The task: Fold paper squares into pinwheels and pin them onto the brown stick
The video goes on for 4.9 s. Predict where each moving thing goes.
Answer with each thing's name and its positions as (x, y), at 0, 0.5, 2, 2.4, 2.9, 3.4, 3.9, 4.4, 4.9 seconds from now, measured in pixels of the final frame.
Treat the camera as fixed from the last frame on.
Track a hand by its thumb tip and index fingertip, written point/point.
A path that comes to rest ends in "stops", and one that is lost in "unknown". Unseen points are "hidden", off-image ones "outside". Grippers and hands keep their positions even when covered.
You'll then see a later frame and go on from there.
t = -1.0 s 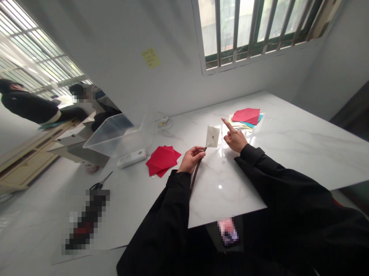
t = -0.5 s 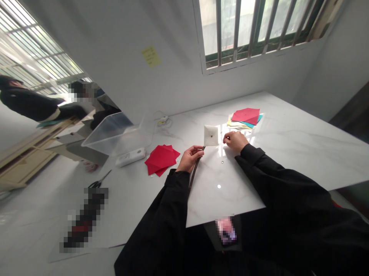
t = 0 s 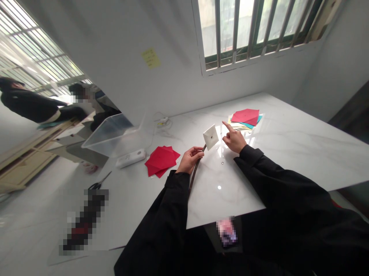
cream paper square: (210, 137) (209, 136) (183, 139) (183, 142) (185, 143) (186, 143) (187, 143) (187, 143) (190, 143)
brown stick: (194, 172) (194, 171) (209, 169) (207, 177) (206, 182) (206, 183) (206, 183) (206, 183) (208, 185)
small metal pin: (211, 137) (210, 136) (184, 139) (183, 142) (186, 143) (187, 143) (187, 143) (188, 143) (190, 143)
small metal pin: (222, 163) (222, 163) (222, 163) (222, 163) (222, 163) (220, 165) (214, 165) (211, 151) (211, 150)
left hand: (205, 154)/(202, 150) (204, 152)/(201, 149) (183, 141)/(182, 139) (181, 141)/(180, 139) (185, 142)/(183, 139) (186, 142)/(184, 142) (186, 141)/(184, 141) (187, 141)/(185, 141) (189, 141)/(187, 141)
right hand: (226, 138)/(224, 123) (224, 145)/(221, 149) (203, 169)/(208, 173) (206, 162)/(210, 163) (227, 173)/(219, 167) (222, 167)/(218, 164) (216, 169)/(212, 166) (214, 153)/(209, 151) (214, 143)/(211, 142)

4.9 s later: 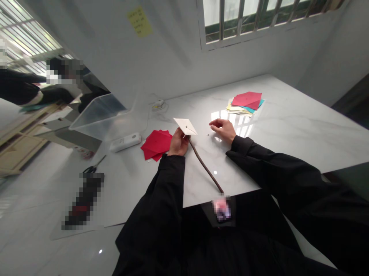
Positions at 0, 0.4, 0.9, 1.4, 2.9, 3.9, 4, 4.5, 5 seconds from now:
cream paper square: (186, 126) (189, 122) (195, 125) (197, 127) (201, 123) (197, 131) stops
brown stick: (205, 166) (208, 159) (197, 170) (197, 173) (201, 164) stops
small metal pin: (186, 126) (189, 122) (195, 125) (197, 126) hidden hidden hidden hidden hidden
left hand: (185, 124)/(183, 124) (188, 121)/(187, 122) (194, 121)/(196, 121) (197, 122)/(198, 118) (195, 125)/(190, 121) (223, 146)/(236, 141) (225, 149)/(238, 143) (231, 156)/(233, 157) (235, 157)/(231, 157)
right hand: (211, 128)/(208, 126) (212, 121)/(210, 120) (204, 120)/(204, 120) (201, 126)/(201, 127) (210, 125)/(215, 131) (223, 99)/(208, 113) (221, 100)/(206, 114) (214, 106)/(202, 121) (209, 113)/(203, 127)

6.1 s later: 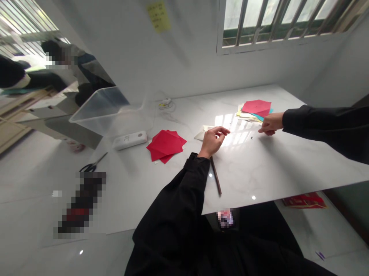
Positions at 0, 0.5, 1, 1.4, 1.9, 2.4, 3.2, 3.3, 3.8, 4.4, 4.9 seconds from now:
cream paper square: (202, 133) (207, 133) (207, 134) (213, 132) (207, 126) (216, 125) (216, 125) (215, 125) (214, 127) stops
small metal pin: (252, 138) (244, 137) hidden hidden hidden hidden hidden hidden hidden hidden hidden
left hand: (222, 135)/(230, 134) (205, 136)/(202, 124) (196, 131)/(198, 129) (209, 121)/(208, 121) (201, 120)/(195, 119) (215, 133)/(202, 112) (207, 128)/(204, 119) (205, 128)/(203, 119) (205, 128)/(203, 119) (206, 128)/(200, 117) (205, 122)/(213, 118)
right hand: (254, 131)/(269, 134) (245, 137)/(246, 136) (217, 134)/(215, 128) (220, 130)/(224, 114) (220, 132)/(219, 127) (231, 116)/(226, 127) (230, 121)/(232, 119) (229, 123)/(230, 122) (226, 123)/(223, 119) (227, 125)/(222, 119) (225, 128)/(220, 122)

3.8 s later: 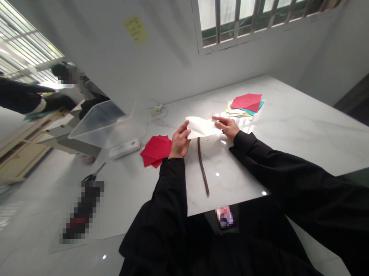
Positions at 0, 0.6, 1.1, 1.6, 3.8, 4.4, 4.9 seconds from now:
cream paper square: (202, 127) (201, 128) (200, 128) (140, 121) (155, 146) (151, 149) (151, 149)
left hand: (192, 130)/(190, 121) (192, 130)/(187, 119) (189, 124)/(198, 119) (140, 126)/(134, 110) (154, 156)/(157, 149) (193, 130)/(192, 136) (199, 140)/(196, 145)
right hand: (212, 122)/(211, 118) (212, 125)/(210, 118) (211, 128)/(208, 122) (212, 117)/(208, 124) (208, 130)/(205, 134) (207, 130)/(205, 134) (225, 109)/(221, 109)

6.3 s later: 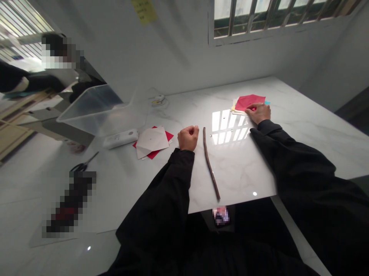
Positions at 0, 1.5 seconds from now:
red paper square: (250, 102) (239, 90)
left hand: (197, 126)/(196, 137) (200, 122)/(197, 120)
right hand: (247, 110)/(248, 108) (257, 88)/(251, 89)

